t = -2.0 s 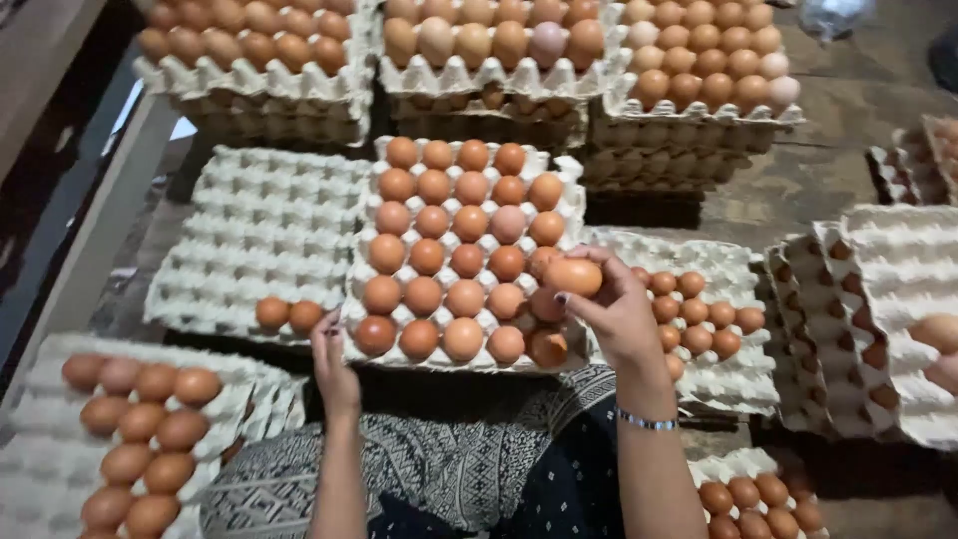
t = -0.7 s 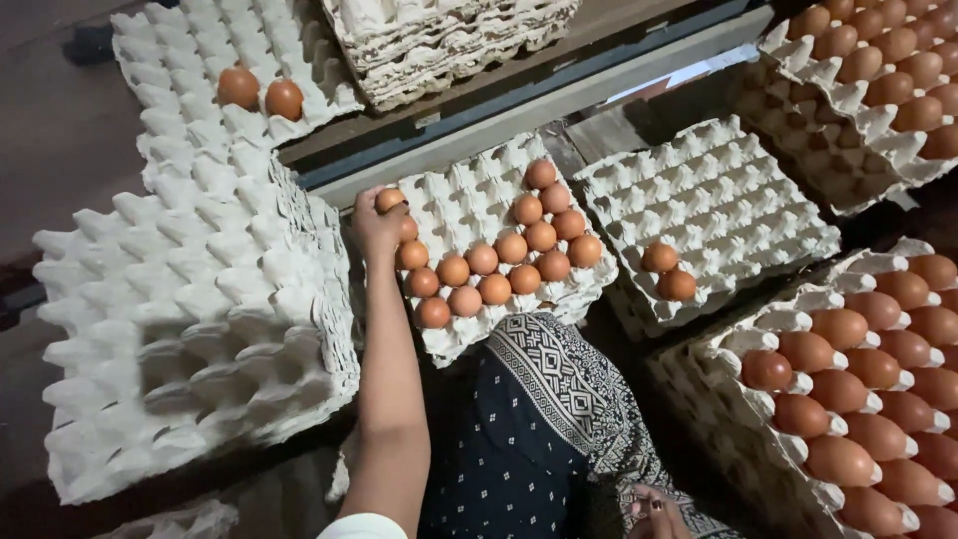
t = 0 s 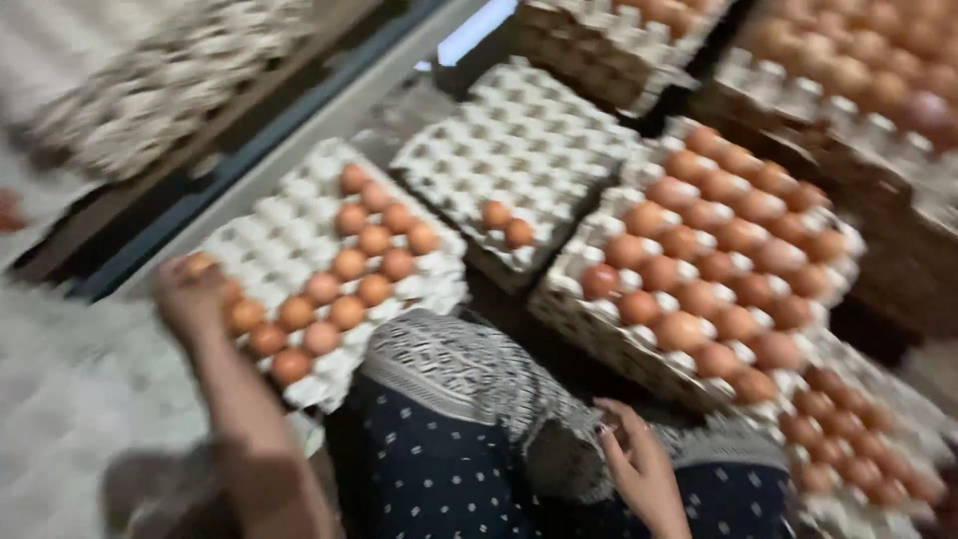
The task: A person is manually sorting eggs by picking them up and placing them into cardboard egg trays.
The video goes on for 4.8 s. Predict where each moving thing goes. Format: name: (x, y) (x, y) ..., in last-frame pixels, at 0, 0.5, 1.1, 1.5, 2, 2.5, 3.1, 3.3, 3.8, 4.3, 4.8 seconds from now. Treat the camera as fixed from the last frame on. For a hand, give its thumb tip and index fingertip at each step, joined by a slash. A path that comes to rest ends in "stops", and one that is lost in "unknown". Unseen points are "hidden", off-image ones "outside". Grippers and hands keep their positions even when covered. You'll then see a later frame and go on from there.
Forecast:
brown egg: (196, 266) (220, 274) stops
small brown egg: (753, 388) (753, 388) (794, 434) (858, 506) (854, 493) (877, 517) (876, 515) (891, 520) (928, 432) stops
left hand: (212, 271)/(191, 262) (516, 288)/(516, 246) (635, 330)/(626, 289) (646, 328)/(628, 279) (642, 322)/(625, 276) (646, 325)/(630, 280) (644, 325)/(631, 280) (646, 327)/(633, 282) (629, 321)/(621, 282) (638, 331)/(629, 290) (639, 333)/(630, 288)
right hand: (604, 439)/(598, 406) (754, 420)/(780, 407) (816, 452)/(805, 416) (849, 508)/(878, 514) (831, 495)/(862, 494) (854, 514)/(891, 518) (847, 515)/(891, 520) (867, 522)/(906, 531) (906, 430)/(926, 434) (867, 262)/(883, 250) (777, 175)/(781, 167)

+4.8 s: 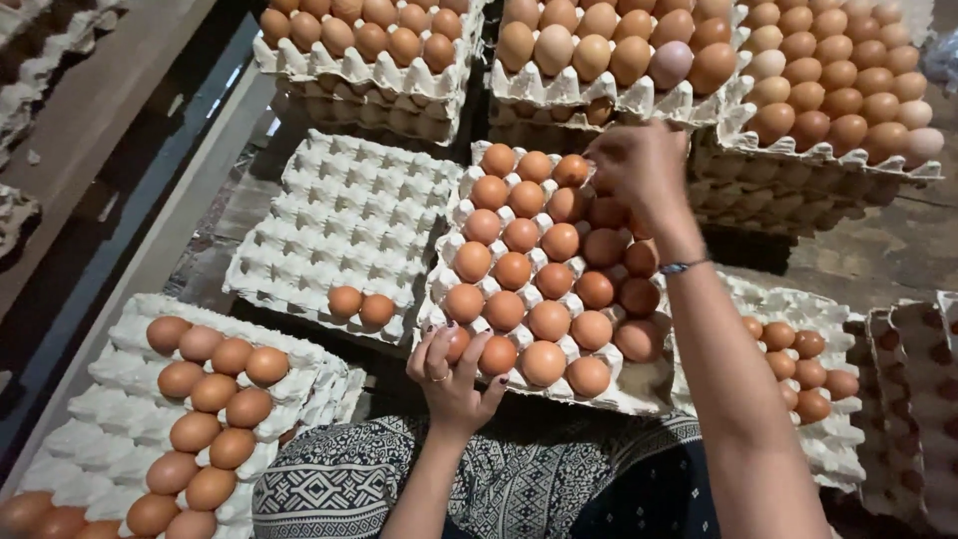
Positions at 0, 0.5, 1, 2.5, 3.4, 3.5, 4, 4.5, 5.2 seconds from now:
small brown egg: (521, 235) (521, 235) (528, 226) (800, 433) stops
light brown egg: (542, 362) (542, 362) (542, 362) (542, 362) (542, 363) (542, 365) (474, 474) (394, 483) (310, 497)
light brown egg: (549, 320) (549, 320) (549, 320) (549, 320) (549, 320) (549, 320) (549, 320) (547, 319) (407, 481)
left hand: (513, 378)/(491, 334) (510, 381)/(492, 335) (508, 378)/(489, 334) (502, 360)/(478, 325) (474, 361)/(442, 321) (466, 370)/(444, 332) (459, 433)/(492, 435) (377, 487)/(380, 447) (288, 467)/(287, 470)
right hand: (593, 164)/(593, 156) (619, 203)/(619, 196) (529, 225)/(537, 221) (778, 434)/(808, 430) (538, 386)/(546, 340) (535, 388)/(545, 342) (494, 504)/(485, 442) (550, 342)/(549, 291) (398, 416)/(400, 473)

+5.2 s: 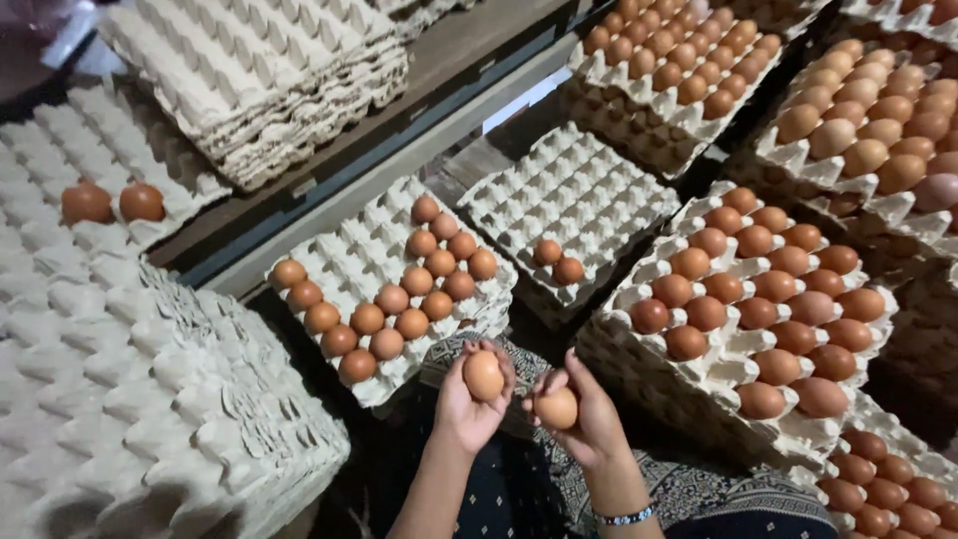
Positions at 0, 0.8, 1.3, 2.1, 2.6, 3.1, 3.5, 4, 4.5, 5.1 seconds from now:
light brown egg: (482, 374) (457, 346) (486, 343) (552, 210) stops
light brown egg: (555, 407) (568, 237) (564, 228) (571, 234) stops
brown egg: (672, 290) (672, 290) (672, 290) (672, 290) (672, 290) (672, 290) (672, 290) (680, 286) (581, 267) (528, 232)
left hand: (472, 347)/(471, 347) (443, 336)/(461, 322) (481, 350)/(487, 330) (551, 226)/(559, 199) (540, 234)/(551, 207) (583, 250)/(585, 220) (667, 290)/(665, 262) (667, 299)/(690, 270) (577, 258)/(580, 247) (525, 239)/(523, 223)
right hand: (576, 352)/(564, 393) (557, 242)/(573, 222) (566, 223)/(559, 233) (548, 442)/(553, 402) (540, 443)/(549, 405) stops

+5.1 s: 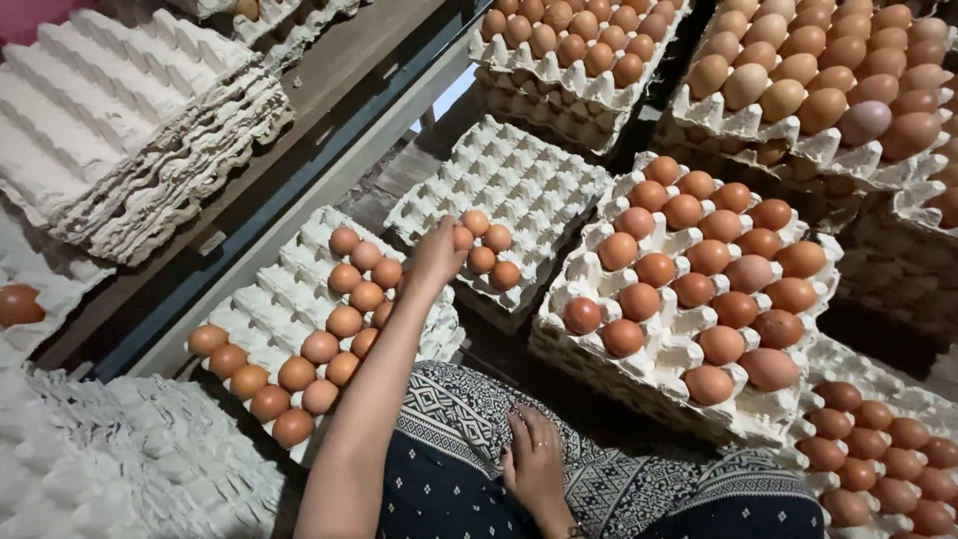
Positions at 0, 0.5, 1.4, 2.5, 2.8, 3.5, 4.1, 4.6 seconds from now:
brown egg: (639, 301) (639, 301) (639, 301) (491, 335) (500, 331) (474, 324) (441, 306) (449, 303)
brown egg: (647, 196) (647, 196) (647, 196) (647, 196) (651, 196) (538, 226) (502, 257) (537, 200)
left hand: (459, 246)/(454, 230) (453, 248)/(458, 232) (636, 288)/(606, 265) (484, 320)/(500, 314) (491, 312)/(510, 317) (464, 300)/(473, 297) (422, 290)/(432, 288) (437, 290)/(442, 286)
right hand: (507, 449)/(511, 415) (506, 446)/(510, 411) (506, 441)/(509, 406) (645, 211)/(650, 211) (646, 209)/(659, 202) (545, 229)/(534, 203) (508, 251)/(509, 242) (534, 200)/(557, 187)

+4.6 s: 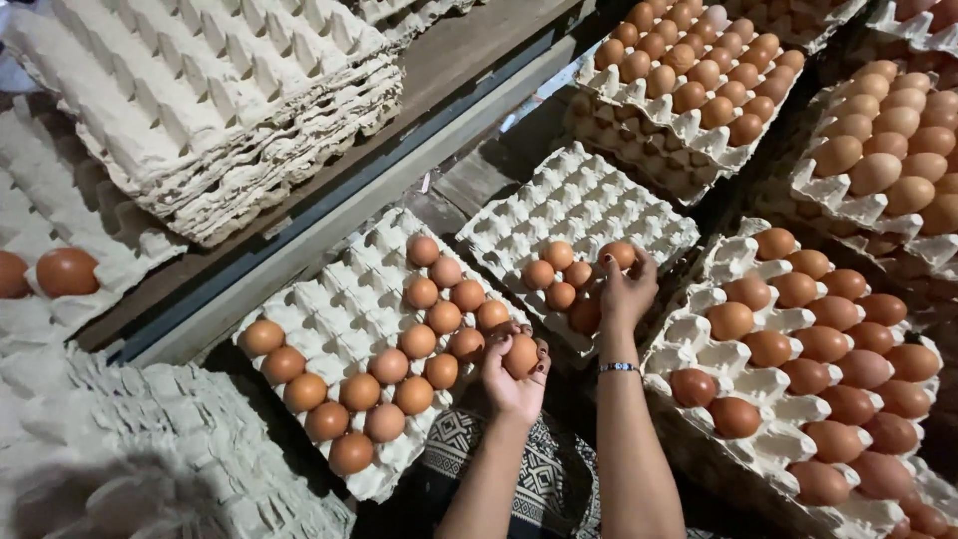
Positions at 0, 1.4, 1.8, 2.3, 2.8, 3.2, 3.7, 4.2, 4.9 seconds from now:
brown egg: (518, 356) (600, 318) (597, 297) (591, 299) stops
brown egg: (617, 256) (588, 260) stops
pinkish brown egg: (747, 293) (747, 293) (747, 293) (747, 293) (747, 293) (747, 293) (732, 294) (723, 281) (558, 236)
left hand: (506, 339)/(510, 334) (542, 348)/(544, 317) (564, 362)/(571, 313) (557, 343)/(572, 311) (574, 352)/(571, 311) (579, 355)/(565, 320) (745, 300)/(714, 272) (733, 272)/(737, 271) (566, 240)/(567, 231)
right hand: (612, 254)/(638, 245) (581, 321)/(616, 305) (589, 303)/(612, 285) (587, 305)/(599, 284) (549, 395)/(585, 357) (555, 517)/(577, 476) (550, 512)/(574, 475) (551, 519)/(575, 483) (540, 516)/(565, 477)

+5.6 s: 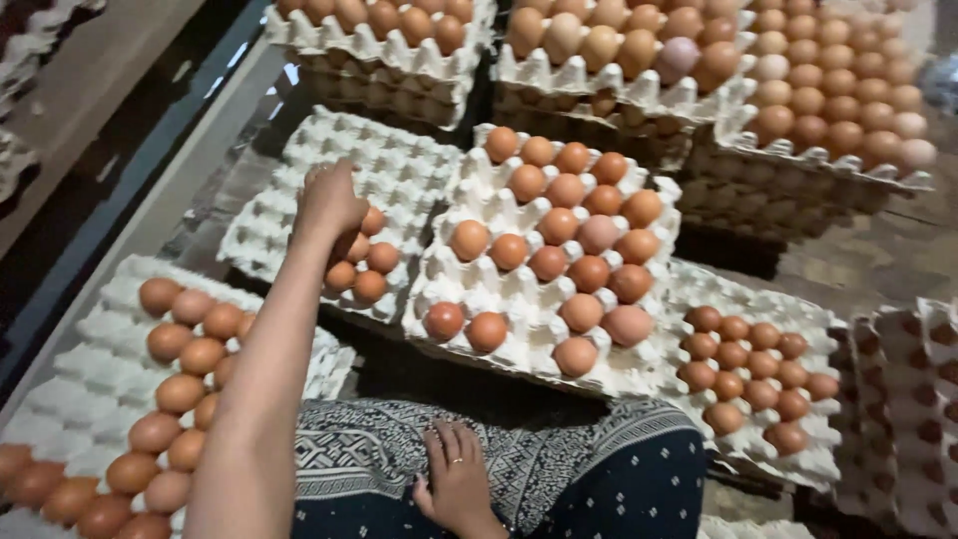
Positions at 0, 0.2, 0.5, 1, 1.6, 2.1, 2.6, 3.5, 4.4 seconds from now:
pale pink egg: (597, 234) (597, 234) (607, 235) (626, 228) (375, 387) (356, 399) (358, 405) (371, 422) (392, 238)
pinkish brown egg: (626, 325) (626, 325) (626, 325) (626, 325) (626, 325) (622, 327) (540, 423) (425, 416) (450, 425)
left hand: (348, 203)/(351, 173) (466, 192)/(491, 154) (605, 243)/(603, 214) (625, 248)/(626, 210) (368, 377)/(371, 352) (342, 398)/(348, 378) (348, 425)/(356, 366) (343, 406)/(372, 394) (397, 252)/(388, 225)
right hand: (419, 478)/(428, 432) (422, 478)/(431, 432) (425, 478)/(434, 432) (427, 477)/(437, 433) (532, 444)/(518, 431) (604, 330)/(646, 328) (532, 440)/(544, 394) (440, 418)/(427, 384) (466, 432)/(449, 395)

